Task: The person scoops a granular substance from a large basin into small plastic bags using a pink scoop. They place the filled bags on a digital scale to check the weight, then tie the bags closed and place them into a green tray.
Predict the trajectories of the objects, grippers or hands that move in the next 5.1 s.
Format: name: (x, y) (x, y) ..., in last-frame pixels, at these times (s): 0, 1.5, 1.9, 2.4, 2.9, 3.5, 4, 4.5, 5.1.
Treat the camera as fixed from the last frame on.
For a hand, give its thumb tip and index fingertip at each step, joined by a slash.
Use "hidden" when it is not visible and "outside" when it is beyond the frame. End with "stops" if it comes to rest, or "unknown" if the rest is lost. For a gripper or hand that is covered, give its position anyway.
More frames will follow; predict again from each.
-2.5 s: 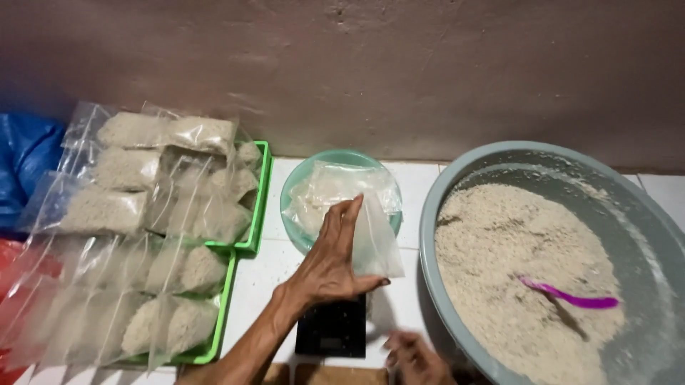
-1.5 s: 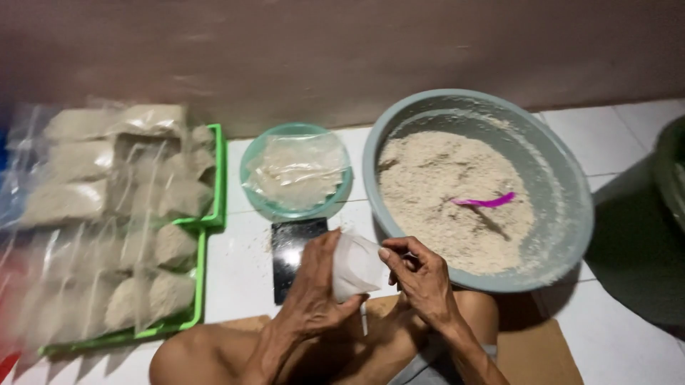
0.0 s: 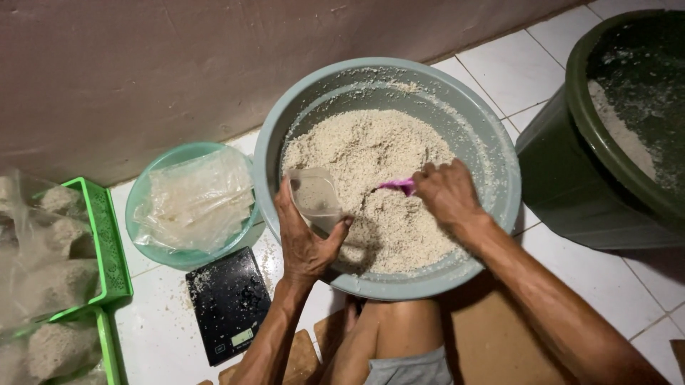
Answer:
small clear plastic bag: (317, 200) (336, 205) (343, 205) (336, 204) (338, 197) (338, 198) (346, 200) (351, 200) (346, 201)
pink plastic scoop: (405, 186) (412, 161) (381, 165) (346, 186) (413, 170) (387, 234) (424, 192) (359, 180) (389, 166)
left hand: (353, 218)/(288, 173) (364, 229)/(304, 180) (365, 228)/(314, 178) (352, 219)/(310, 178) (352, 217)/(310, 177) (357, 218)/(310, 177) (361, 225)/(316, 179) (360, 227)/(323, 180) (355, 224)/(320, 180)
right hand: (426, 197)/(425, 191) (444, 157)/(449, 164) (414, 157)/(421, 157) (370, 183)/(375, 182) (448, 177)/(457, 174) (399, 239)/(402, 246) (453, 191)/(456, 197) (386, 190)/(390, 190) (413, 168)/(430, 169)

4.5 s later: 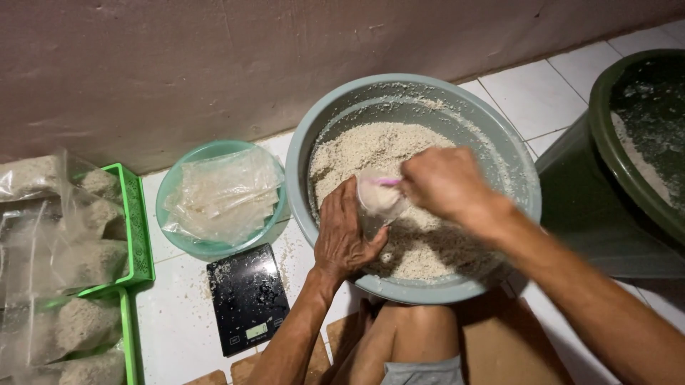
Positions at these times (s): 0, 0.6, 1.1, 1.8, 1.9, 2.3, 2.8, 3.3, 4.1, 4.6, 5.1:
small clear plastic bag: (379, 202) (373, 203) (371, 204) (370, 202) (372, 202) (377, 206) (372, 206) (369, 212) (366, 204) (366, 204) (366, 194)
pink plastic scoop: (390, 183) (420, 172) (472, 204) (445, 217) (452, 209) (434, 168) (394, 181) (375, 175) (353, 148) (348, 157) (424, 132)
left hand: (385, 229)/(354, 181) (379, 227)/(351, 182) (379, 226)/(349, 178) (378, 227)/(348, 179) (379, 228)/(349, 180) (385, 228)/(354, 180) (376, 229)/(348, 181) (377, 229)/(349, 183) (391, 224)/(348, 174) (391, 230)/(361, 188) (373, 220)/(350, 187)
right hand: (414, 195)/(417, 195) (443, 176)/(458, 178) (496, 203)/(504, 209) (463, 217)/(465, 223) (473, 213)/(474, 219) (460, 168)/(466, 172) (424, 188)/(427, 193) (386, 217)/(394, 201) (383, 189)/(381, 189) (382, 196)/(378, 196) (441, 164)/(441, 159)

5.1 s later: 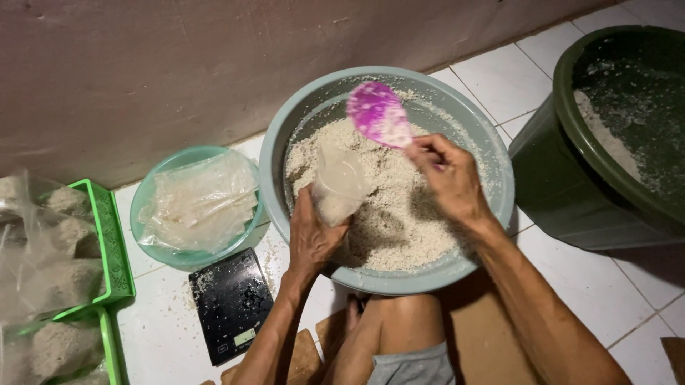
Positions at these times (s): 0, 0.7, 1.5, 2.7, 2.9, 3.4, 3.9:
small clear plastic bag: (339, 189) (341, 192) (356, 196) (347, 197) (349, 195) (352, 196) (355, 201)
pink plastic scoop: (389, 123) (392, 182) (421, 146) (436, 165) (415, 182) (423, 178) (384, 159)
left hand: (348, 215)/(322, 185) (353, 221)/(323, 194) (369, 224)/(328, 186) (359, 222)/(325, 190) (358, 219)/(326, 188) (362, 220)/(328, 189) (363, 224)/(331, 191)
right hand: (407, 154)/(408, 149) (411, 186)/(414, 193) (452, 144)/(457, 151) (457, 169)/(466, 177) (430, 189)/(436, 199) (440, 181)/(442, 184) (413, 153)/(420, 155)

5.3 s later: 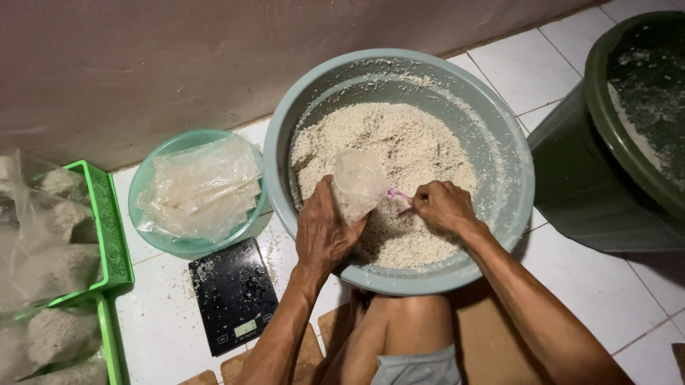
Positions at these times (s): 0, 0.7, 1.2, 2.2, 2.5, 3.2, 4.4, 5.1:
small clear plastic bag: (359, 187) (359, 186) (360, 191) (338, 187) (340, 190) (351, 187) (388, 188) (391, 182)
pink plastic scoop: (400, 199) (435, 149) (380, 159) (388, 173) (395, 173) (422, 172) stops
left hand: (368, 213)/(338, 180) (372, 212)/(334, 178) (367, 212)/(337, 180) (350, 212)/(319, 184) (355, 211)/(321, 182) (361, 210)/(330, 180) (387, 213)/(368, 187) (400, 202)/(381, 177)
right hand: (418, 205)/(419, 212) (472, 154)/(470, 158) (409, 158)/(416, 163) (406, 174)/(409, 178) (397, 189)/(399, 197) (394, 184)/(383, 154) (417, 209)/(431, 202) (424, 199)/(431, 192)

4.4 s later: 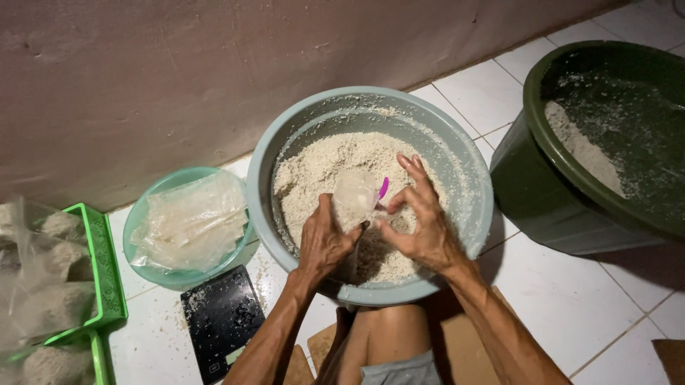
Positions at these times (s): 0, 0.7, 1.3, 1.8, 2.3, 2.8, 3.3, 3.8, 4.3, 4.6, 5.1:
small clear plastic bag: (354, 205) (356, 200) (342, 187) (349, 186) (355, 187) (355, 196) (373, 186) (361, 189) (363, 178) (349, 178) (272, 217)
left hand: (358, 229)/(339, 207) (365, 217)/(348, 196) (378, 217)/(324, 166) (375, 232)/(338, 189) (307, 174)/(304, 168) (325, 187)/(334, 177) (386, 222)/(351, 177) (376, 226)/(322, 181) (387, 244)/(339, 187) (381, 232)/(322, 182) (322, 252)/(252, 212)
right hand: (378, 222)/(389, 214) (385, 213)/(391, 206) (348, 180)/(362, 186) (350, 163)/(367, 175) (361, 164)/(369, 169) (364, 179)/(372, 184) (375, 169)/(391, 183) (368, 168)/(381, 181) (370, 146)/(382, 161) (360, 166)/(359, 169) (293, 206)/(286, 214)

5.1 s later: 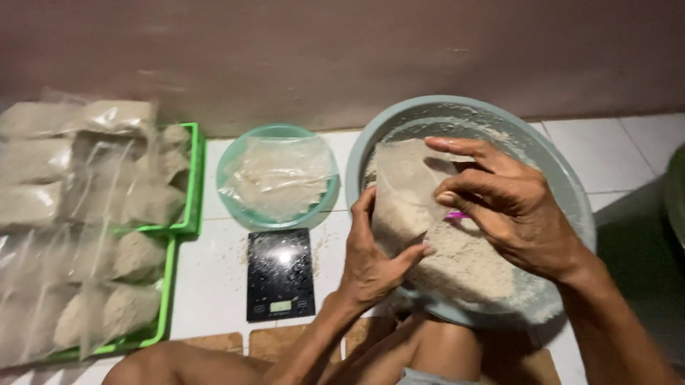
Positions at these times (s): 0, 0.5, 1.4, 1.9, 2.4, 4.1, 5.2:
small clear plastic bag: (405, 198) (279, 256) (263, 249) (260, 249) (267, 247) stops
pink plastic scoop: (456, 216) (456, 216) (456, 216) (456, 216) (456, 216) (441, 215) (452, 209)
left hand: (430, 248)/(375, 186) (250, 247)/(253, 251) (234, 248)/(240, 250) (236, 254)/(236, 244) (215, 264)/(219, 250) (425, 305)/(399, 292) (194, 269)/(194, 262)
right hand: (449, 196)/(437, 200) (312, 244)/(307, 241) (287, 243)/(284, 246) (277, 253)/(276, 218) (298, 253)/(299, 227) (453, 225)/(464, 231) (476, 221)/(480, 234)

